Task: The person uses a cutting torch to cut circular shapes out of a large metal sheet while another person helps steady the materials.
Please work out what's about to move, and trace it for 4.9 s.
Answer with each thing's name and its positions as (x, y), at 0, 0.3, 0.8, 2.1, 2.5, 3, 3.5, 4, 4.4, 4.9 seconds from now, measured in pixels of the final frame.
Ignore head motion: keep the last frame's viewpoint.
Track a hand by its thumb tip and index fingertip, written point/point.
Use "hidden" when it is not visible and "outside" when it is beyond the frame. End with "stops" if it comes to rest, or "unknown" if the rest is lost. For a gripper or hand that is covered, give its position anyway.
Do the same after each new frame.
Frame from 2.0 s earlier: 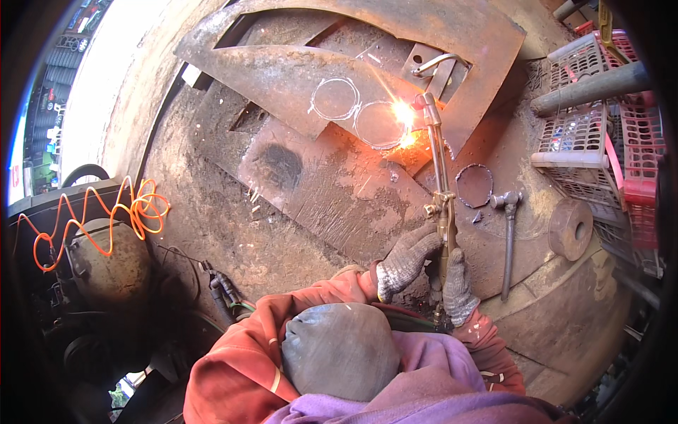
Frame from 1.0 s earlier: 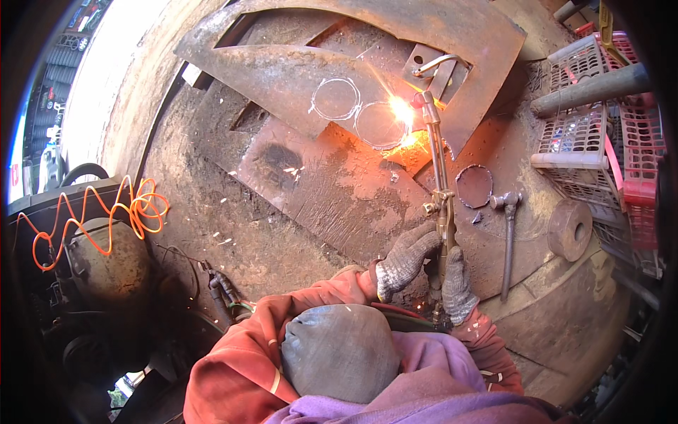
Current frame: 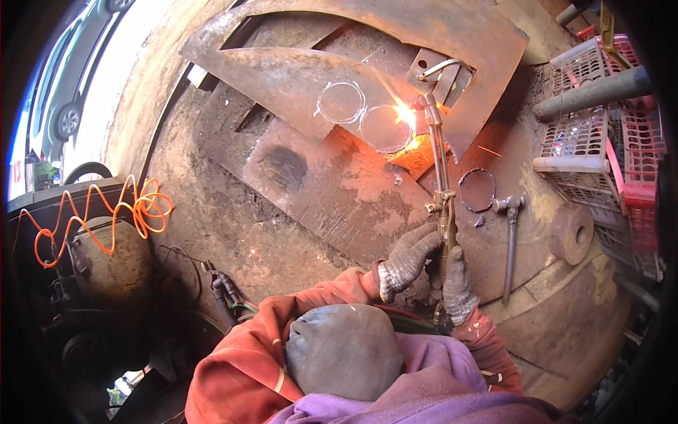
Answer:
brass cutting torch: (445, 201) (444, 201) (445, 200) (443, 197) (442, 195) (439, 193) stops
left hand: (440, 240)/(449, 232) (438, 239)/(448, 231) (438, 237)/(447, 228) (436, 234)/(446, 226) (438, 232)/(448, 228) (435, 232)/(445, 231) (435, 233)/(444, 231) (430, 230)/(440, 221) (434, 232)/(445, 226) (434, 228)/(444, 231)
right hand: (453, 250)/(437, 243) (453, 249)/(436, 242) (455, 245)/(436, 238) (454, 244)/(433, 242) (453, 244)/(439, 235) (451, 242)/(435, 235) (453, 240)/(430, 237) (451, 240)/(429, 230) (453, 239)/(433, 225) (451, 240)/(436, 228)

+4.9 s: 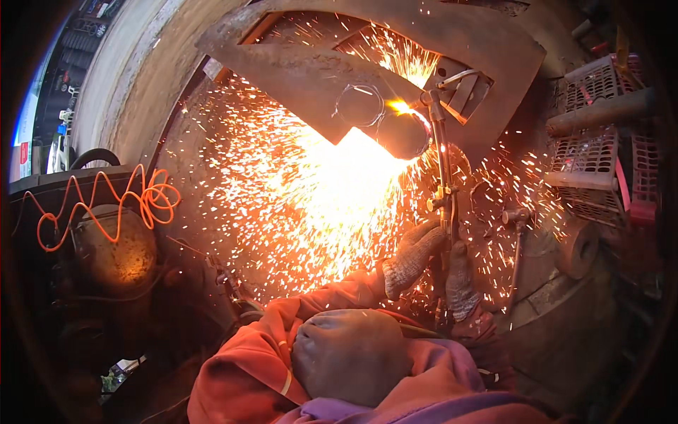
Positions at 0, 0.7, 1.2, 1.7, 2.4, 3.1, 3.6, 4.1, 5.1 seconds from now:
brass cutting torch: (447, 195) (446, 195) (444, 194) (442, 194) (581, 191) (509, 172) (488, 174) (484, 172) (481, 173)
left hand: (442, 233)/(451, 237) (442, 234)/(452, 230) (439, 231)/(449, 231) (441, 232)/(449, 232) (453, 328)/(470, 312) (497, 211)/(499, 212) (499, 200)/(498, 195) (494, 205)/(493, 196) (492, 206)/(491, 198)
right hand: (457, 245)/(443, 234) (458, 244)/(436, 241) (458, 242)/(436, 238) (467, 241)/(440, 230) (619, 274)/(561, 290) (548, 220)/(511, 233) (532, 209)/(498, 228) (528, 210)/(496, 229) (526, 210)/(492, 225)

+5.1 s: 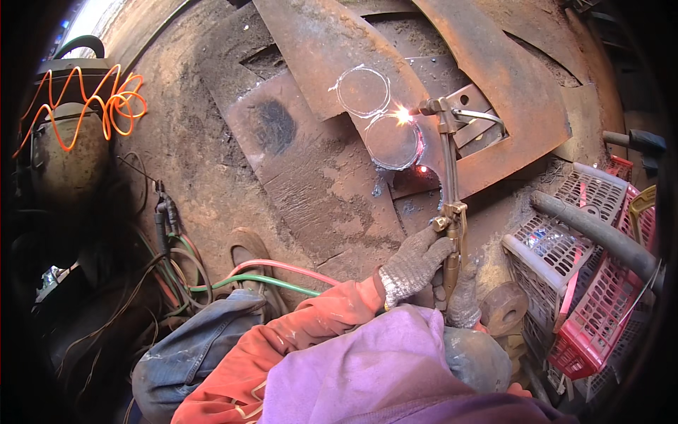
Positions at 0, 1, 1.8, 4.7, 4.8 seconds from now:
left hand: (449, 248)/(451, 237) (449, 243)/(450, 237) (448, 240)/(447, 235) stops
right hand: (477, 266)/(440, 258) (469, 259)/(441, 256) (465, 259)/(442, 257) (465, 252)/(441, 251) (460, 255)/(437, 256)

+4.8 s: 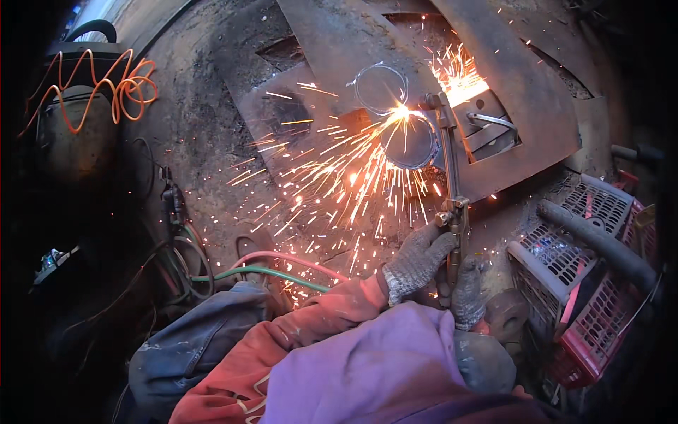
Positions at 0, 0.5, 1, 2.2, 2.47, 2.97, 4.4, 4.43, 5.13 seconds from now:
right hand: (467, 258)/(443, 258) (467, 258)/(444, 259) (471, 244)/(447, 246) (467, 254)/(442, 258) stops

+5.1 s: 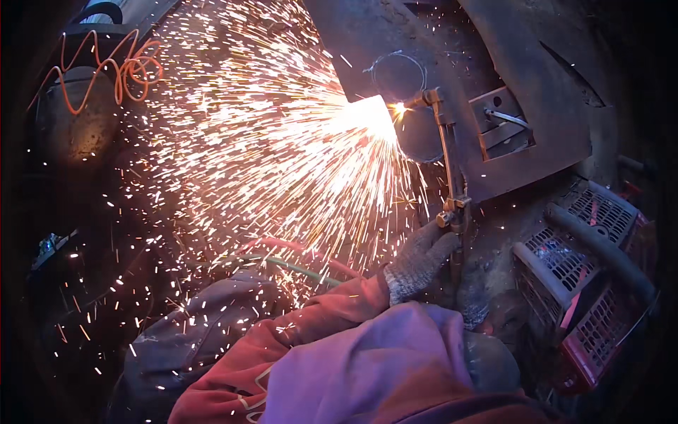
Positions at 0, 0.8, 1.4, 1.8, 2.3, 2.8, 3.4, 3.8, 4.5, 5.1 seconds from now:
brass cutting torch: (457, 206) (456, 206) (453, 207) (453, 209) (452, 211) (453, 213) (454, 214) (453, 215) (454, 216) (448, 217)
left hand: (457, 239)/(460, 230) (456, 240)/(459, 230) (454, 238)/(459, 228) (453, 241)/(461, 233) (452, 246)/(458, 236) (455, 245)/(462, 234) (453, 250)/(456, 241) (452, 249)/(457, 242) (451, 250)/(458, 244) (443, 251)/(452, 241)
right hand: (476, 254)/(451, 257) (474, 255)/(445, 260) (474, 256)/(447, 259) (474, 258)/(449, 261) (475, 257)/(451, 259) (468, 263)/(447, 266) (469, 264)/(450, 266) (462, 270)/(447, 270) (464, 271)/(450, 268) (456, 275)/(453, 266)

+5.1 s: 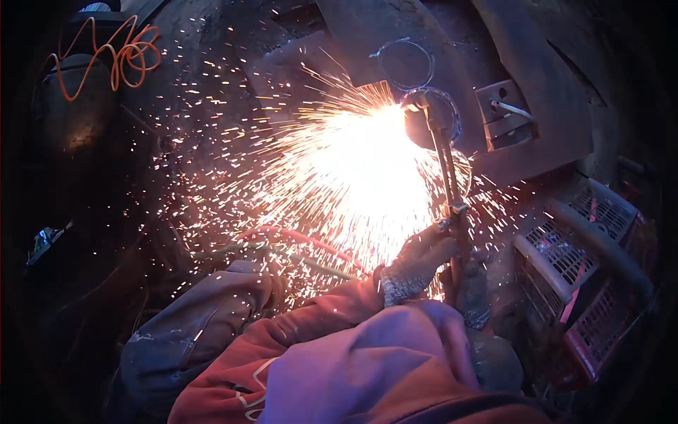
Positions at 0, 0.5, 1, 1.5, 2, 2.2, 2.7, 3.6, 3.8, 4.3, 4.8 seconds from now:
brass cutting torch: (457, 210) (378, 230) (165, 144) (163, 148) (203, 110) (195, 122) (189, 120) (181, 108) (194, 119) (496, 204) (506, 202)
metal hammer: hidden (464, 275) (467, 293) hidden (435, 208) (401, 170) (438, 138) (435, 165) (470, 236) hidden hidden
round steel disc: (430, 121) (430, 121) (430, 121) (430, 121) (430, 121) (430, 121) (420, 123) (435, 178) (443, 247) (443, 247) hidden
left hand: (453, 243)/(461, 234) (370, 197)/(410, 179) (137, 138)/(187, 94) (150, 158)/(182, 120) (197, 135)/(223, 88) (186, 150)/(212, 99) (193, 144)/(222, 98) (182, 137)/(201, 85) (172, 126)/(226, 82) (489, 237)/(497, 246) (503, 239)/(506, 242)
right hand: (462, 269)/(459, 260) (470, 306)/(463, 295) (540, 318)/(539, 299) (500, 202)/(492, 184) (433, 244)/(435, 246) (419, 211)/(428, 208) (431, 179)/(439, 179) (434, 203)/(441, 205) (450, 272)/(456, 276) (502, 337)/(472, 294) (534, 289)/(456, 283)

